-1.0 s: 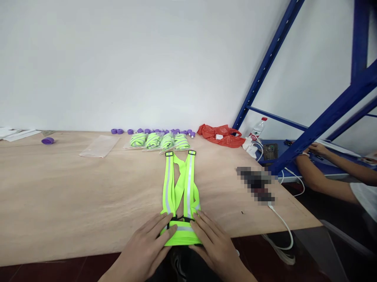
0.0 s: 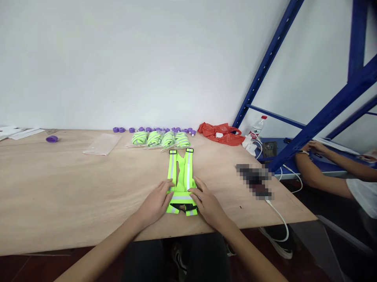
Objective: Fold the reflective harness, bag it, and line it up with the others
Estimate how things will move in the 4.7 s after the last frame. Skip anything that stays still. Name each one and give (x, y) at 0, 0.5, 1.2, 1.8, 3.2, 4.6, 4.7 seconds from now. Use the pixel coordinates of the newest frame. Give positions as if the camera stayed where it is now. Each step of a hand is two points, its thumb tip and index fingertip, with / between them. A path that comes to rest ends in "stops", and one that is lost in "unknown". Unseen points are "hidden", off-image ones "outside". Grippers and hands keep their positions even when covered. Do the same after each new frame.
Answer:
neon yellow reflective harness: (181, 186) (181, 187) (182, 202) (183, 191) (181, 192) (184, 194) (184, 194)
left hand: (172, 191)/(177, 188) (177, 201)/(177, 187) (175, 232)/(179, 213) (177, 206)/(176, 208) (180, 212)/(180, 190) (185, 214)/(183, 195) (184, 218)/(183, 193)
right hand: (192, 193)/(187, 191) (193, 195)/(189, 186) (189, 249)/(186, 213) (190, 210)/(187, 211) (188, 206)/(185, 193) (196, 216)/(189, 199) (196, 216)/(190, 199)

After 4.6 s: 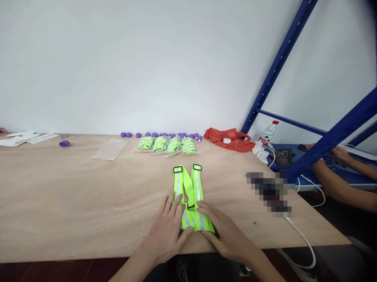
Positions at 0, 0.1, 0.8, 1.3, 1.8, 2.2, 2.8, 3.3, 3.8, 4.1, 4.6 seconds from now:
neon yellow reflective harness: (191, 204) (191, 204) (192, 206) (192, 201) (193, 190) (193, 189) (194, 190) (191, 184) (192, 179) stops
left hand: (192, 227)/(189, 205) (191, 231)/(190, 203) (180, 231)/(186, 214) (184, 215)/(189, 204) (183, 184)/(185, 183) (183, 184)/(188, 179) (183, 188)/(187, 188) (189, 188)/(187, 187) (185, 168)/(183, 165) (185, 168)/(183, 170) (183, 167)/(185, 162)
right hand: (204, 230)/(196, 210) (204, 230)/(197, 210) (209, 243)/(198, 214) (209, 214)/(200, 205) (203, 183)/(201, 182) (197, 184)/(196, 184) (192, 207)/(192, 189) (195, 187)/(198, 190) (197, 169)/(195, 166) (198, 169)/(198, 171) (192, 168)/(195, 169)

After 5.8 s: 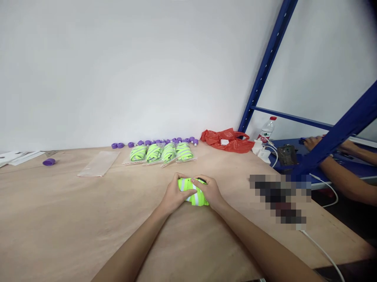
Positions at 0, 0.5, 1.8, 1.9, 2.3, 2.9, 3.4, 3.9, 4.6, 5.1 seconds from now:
neon yellow reflective harness: (193, 192) (192, 191) (192, 188) (192, 189) (192, 189) (190, 193) (192, 194) (189, 193) (192, 193) (196, 184)
clear plastic zip bag: (99, 163) (99, 163) (98, 165) (100, 164) (97, 161) (161, 159) (171, 166) (166, 166) (161, 168) (175, 160)
left hand: (195, 188)/(187, 180) (189, 180)/(186, 181) (92, 181)/(94, 179) (94, 179)/(96, 176) (91, 171)/(95, 171) (154, 182)/(168, 166) (170, 189)/(175, 190) (168, 183)/(175, 174) (181, 199)/(188, 181) (172, 188)/(168, 194)
right hand: (191, 179)/(192, 183) (188, 189)/(186, 178) (190, 184)/(191, 177) (190, 184)/(191, 177) (190, 184)/(190, 177) (190, 188)/(188, 179) (194, 189)/(191, 180) (189, 189)/(188, 180) (188, 187)/(188, 175) (196, 177)/(196, 168)

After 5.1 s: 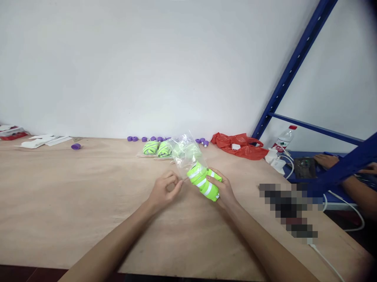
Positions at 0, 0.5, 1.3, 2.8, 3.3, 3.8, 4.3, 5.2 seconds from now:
neon yellow reflective harness: (204, 182) (200, 185) (198, 183) (188, 171) (186, 172) (187, 169) (191, 172) (188, 173)
clear plastic zip bag: (187, 157) (177, 161) (179, 169) (178, 164) (181, 169) (185, 167) (191, 171) (188, 176)
left hand: (182, 182)/(178, 187) (194, 175)/(192, 169) (202, 180)/(198, 175) (193, 175)/(190, 170) (198, 179)/(197, 175) (198, 181)/(195, 174) (203, 186)/(202, 179) (195, 182)/(195, 183)
right hand: (206, 175)/(206, 167) (201, 179)/(202, 170) (200, 178)/(204, 167) (197, 182)/(204, 172) (195, 184)/(196, 177) (197, 184)/(208, 165) (199, 183)/(205, 172) (198, 190)/(199, 171)

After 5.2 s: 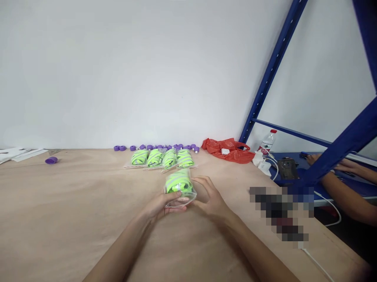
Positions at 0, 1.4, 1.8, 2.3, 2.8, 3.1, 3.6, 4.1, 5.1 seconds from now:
neon yellow reflective harness: (179, 184) (188, 217) (187, 215) (189, 223) (190, 227) (190, 229) (190, 229) (190, 232) (208, 167)
clear plastic zip bag: (179, 187) (188, 215) (187, 212) (189, 220) (189, 224) (189, 225) (189, 226) (189, 228) (207, 169)
left hand: (186, 193)/(187, 194) (180, 184)/(183, 194) (177, 181)/(175, 196) (179, 186)/(177, 201) (187, 190)/(184, 196) (188, 190)/(185, 195) (189, 191)/(187, 194) (190, 194)/(188, 195) (181, 192)/(186, 196)
right hand: (190, 202)/(190, 181) (199, 181)/(196, 187) (201, 182)/(199, 188) (195, 187)/(196, 192) (192, 190)/(193, 195) (191, 192)/(192, 196) (192, 193)/(195, 198) (189, 195)/(189, 197) (209, 183)/(209, 178)

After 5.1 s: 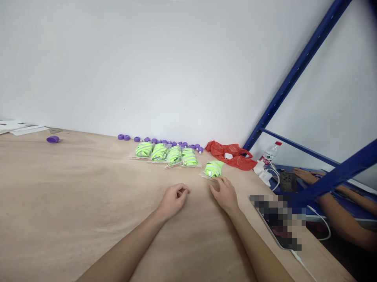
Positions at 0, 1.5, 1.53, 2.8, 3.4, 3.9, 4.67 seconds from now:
neon yellow reflective harness: (213, 168) (206, 160) (206, 160) (212, 166) (203, 178) (192, 176) (190, 180)
clear plastic zip bag: (212, 170) (207, 161) (207, 161) (212, 168) (203, 182) (195, 177) (193, 180)
left hand: (187, 190)/(191, 194) (185, 188)/(188, 179) (186, 188)/(188, 179) (190, 187)/(191, 180) (196, 183)/(194, 187) (181, 173)/(182, 173) (183, 178)/(182, 174)
right hand: (212, 184)/(212, 179) (202, 188)/(204, 178) (201, 188)/(204, 178) (210, 174)/(208, 177) (210, 176)/(208, 179) (211, 175)/(209, 175) (200, 186)/(195, 180)

